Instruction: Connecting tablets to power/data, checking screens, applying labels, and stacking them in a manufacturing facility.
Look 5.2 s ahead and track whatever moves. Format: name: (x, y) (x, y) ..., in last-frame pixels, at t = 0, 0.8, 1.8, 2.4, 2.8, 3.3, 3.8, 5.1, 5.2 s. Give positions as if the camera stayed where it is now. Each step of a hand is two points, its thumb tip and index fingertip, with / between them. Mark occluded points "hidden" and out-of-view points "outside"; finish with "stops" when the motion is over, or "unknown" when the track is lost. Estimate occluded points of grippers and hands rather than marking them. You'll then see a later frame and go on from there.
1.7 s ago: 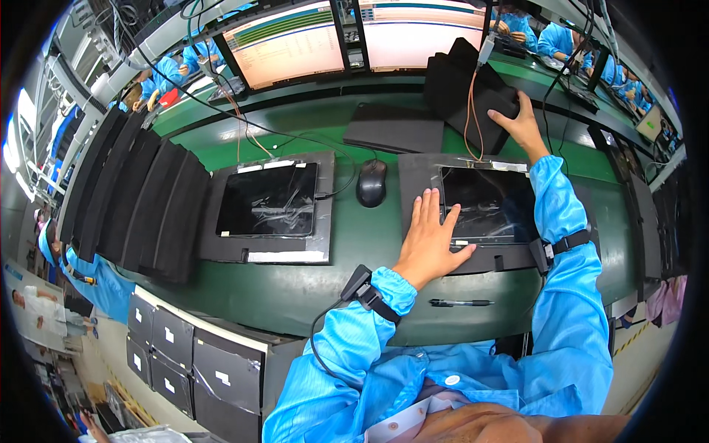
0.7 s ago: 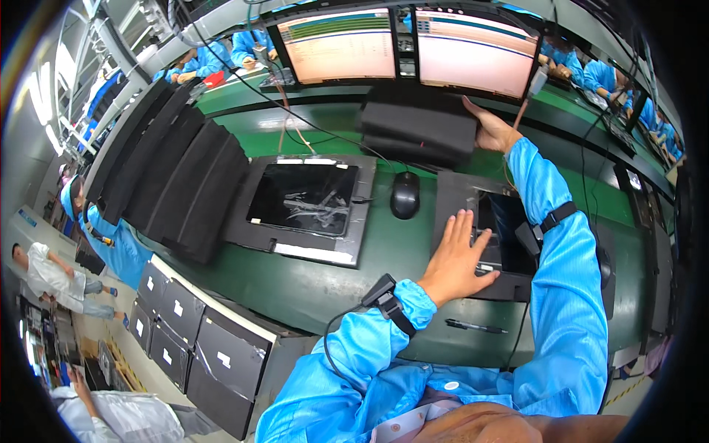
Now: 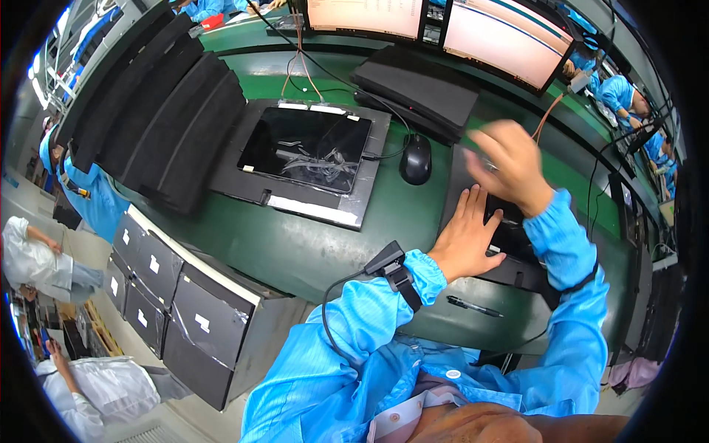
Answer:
black tablet with protective film: (306, 148) (306, 148) (285, 169) (194, 377) (198, 383) stops
black computer mouse: (415, 158) (415, 158) (415, 158) (398, 152) (415, 152) stops
black USB cable: (388, 155) (388, 155) (381, 120) (386, 157) (389, 179) stops
left hand: (500, 254)/(498, 209) (498, 249)/(491, 199) (290, 175)/(287, 156) (183, 386)/(180, 382) (202, 332)/(178, 329) (348, 252)/(332, 217) (365, 219)/(346, 184) (359, 224)/(345, 190) (360, 224)/(347, 190)
right hand: (475, 153)/(474, 133) (378, 100)/(375, 89) (384, 125)/(382, 93) (399, 149)/(407, 123) (404, 161)/(415, 136) (400, 161)/(411, 137) (401, 162)/(411, 138) (408, 156)/(416, 135) (410, 156)/(418, 136)

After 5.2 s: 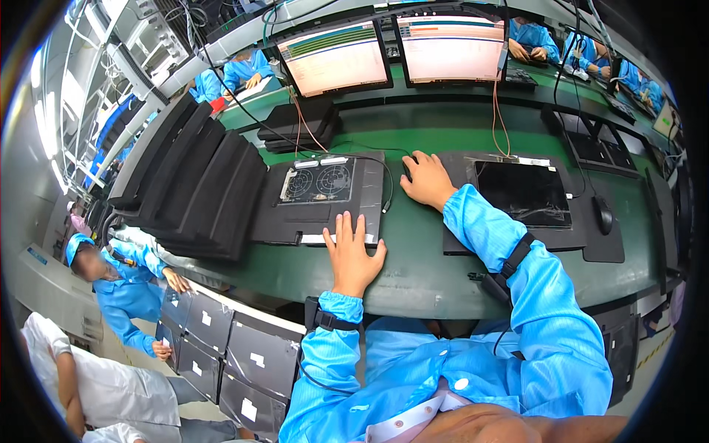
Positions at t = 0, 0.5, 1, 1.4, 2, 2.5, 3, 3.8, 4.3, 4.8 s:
black two-slot foam tray: (593, 140) (593, 140) (593, 140) (593, 140) (575, 134) (616, 153) (647, 222) (636, 231) stops
black tablet: (580, 138) (580, 138) (580, 138) (580, 138) (580, 138) (635, 134) (658, 192) (635, 196) (634, 188) (498, 224)
black tablet: (610, 145) (610, 145) (610, 145) (610, 145) (610, 145) (670, 156) (664, 240) hidden hidden (635, 269)
right hand: (404, 177)/(407, 158) (405, 176)/(409, 159) (403, 175)/(407, 159) (402, 178)/(407, 159) (600, 172)/(601, 160) (610, 182)/(620, 181) (623, 252)/(628, 261) (640, 203)/(638, 210) (649, 192)/(644, 190) (555, 189)/(543, 186)

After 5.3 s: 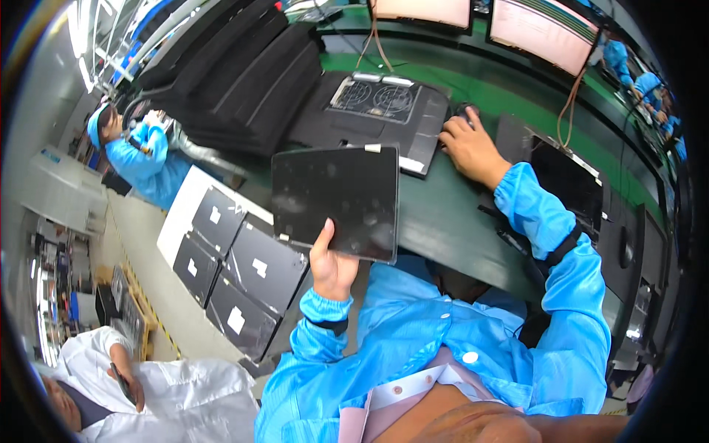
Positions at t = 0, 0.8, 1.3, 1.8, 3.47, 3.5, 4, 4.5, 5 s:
black tablet with protective film: (567, 183) (567, 183) (567, 183) (567, 183) (560, 189) (559, 186) (444, 129) (248, 283) (258, 285)
black tablet: (337, 202) (331, 190) (344, 178) (372, 109) stops
black computer mouse: (626, 248) (626, 248) (626, 248) (626, 248) hidden hidden hidden (620, 230) (621, 240)
black USB cable: (445, 138) (412, 185) (426, 172) (407, 110) (433, 120) stops
black USB cable: hidden hidden hidden hidden (609, 208) (610, 207) (605, 218) (598, 231) (598, 231)
left hand: (324, 223)/(340, 206) (322, 212)/(334, 194) (339, 191)/(349, 175) (365, 108)/(383, 117) (562, 237)/(568, 196) (561, 234)/(567, 195) (438, 207)/(435, 191) (211, 286)/(217, 283) (228, 288)/(223, 286)
right hand: (448, 147)/(444, 139) (409, 191)/(405, 179) (420, 182)/(419, 174) (417, 142)/(406, 123) (605, 208)/(608, 206) (607, 207)/(611, 206) (628, 209)/(634, 184) (615, 225)/(630, 215) (616, 242)/(624, 230)

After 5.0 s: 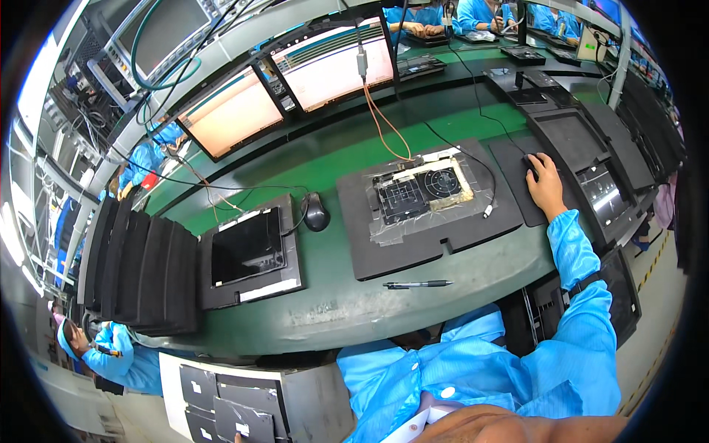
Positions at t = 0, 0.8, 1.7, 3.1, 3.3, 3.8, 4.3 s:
black tablet: (602, 194) (602, 194) (602, 194) (598, 189) (612, 198) (596, 214) (352, 298)
black tablet: (521, 84) (521, 84) (509, 87) (573, 127) stops
left hand: (244, 434)/(240, 434) (227, 415)/(224, 423) (247, 409)/(240, 413) (438, 342)/(438, 341) (449, 334)/(448, 332) (422, 266)/(458, 257) (327, 326)/(329, 307)
right hand: (531, 172)/(531, 156) (527, 159)/(535, 141) (491, 96)/(500, 100) (622, 177)/(628, 172) (591, 226)/(602, 194) (595, 208)/(596, 188) (485, 199)/(504, 204)

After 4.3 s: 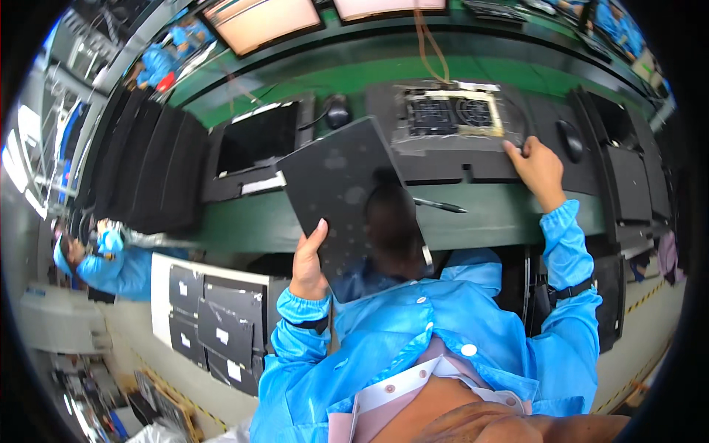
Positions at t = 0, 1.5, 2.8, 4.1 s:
black tablet with protective film: (226, 332) (226, 332) (226, 332) (227, 360)
black tablet: (357, 208) (385, 259) (450, 118) (451, 113)
black pen: (440, 205) (440, 205) (440, 205) (232, 289)
black USB cable: (523, 142) (431, 193) (515, 117) hidden
left hand: (327, 229)/(332, 210) (350, 274)/(354, 263) (433, 159)/(407, 113) (218, 373)/(218, 367)
right hand: (511, 143)/(528, 155) (416, 213)/(407, 211) (507, 150)/(507, 123) (226, 297)/(232, 298)

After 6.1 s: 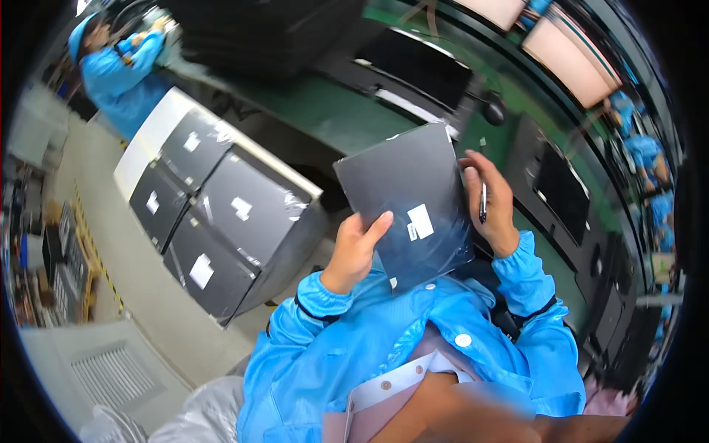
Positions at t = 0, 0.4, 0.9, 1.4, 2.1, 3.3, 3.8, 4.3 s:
black tablet with protective film: (207, 268) (207, 268) (207, 268) (203, 263) (176, 236) hidden hidden (271, 288)
black tablet with protective film: (408, 205) (472, 207) (461, 206) (452, 200) (462, 245) (484, 250) (472, 237) (442, 278)
stack of gray labeled tablets: (249, 206) (249, 206) (249, 206) (251, 200) (215, 182) hidden hidden (310, 214)
black pen: (483, 197) (485, 255) (502, 259) (520, 212) (518, 248) (581, 367) hidden hidden
left hand: (378, 217)/(382, 201) (434, 198)/(438, 192) (430, 201)/(434, 194) (287, 246)/(257, 221) (230, 215)/(211, 195) (409, 238)/(430, 225) (399, 240)/(421, 226) (373, 283)/(377, 272)
right hand: (464, 175)/(462, 159) (462, 237)/(464, 226) (486, 223)/(494, 207) (495, 206)/(490, 195) (495, 246)/(497, 233) (588, 356)/(583, 365) (595, 359)/(594, 362) unknown

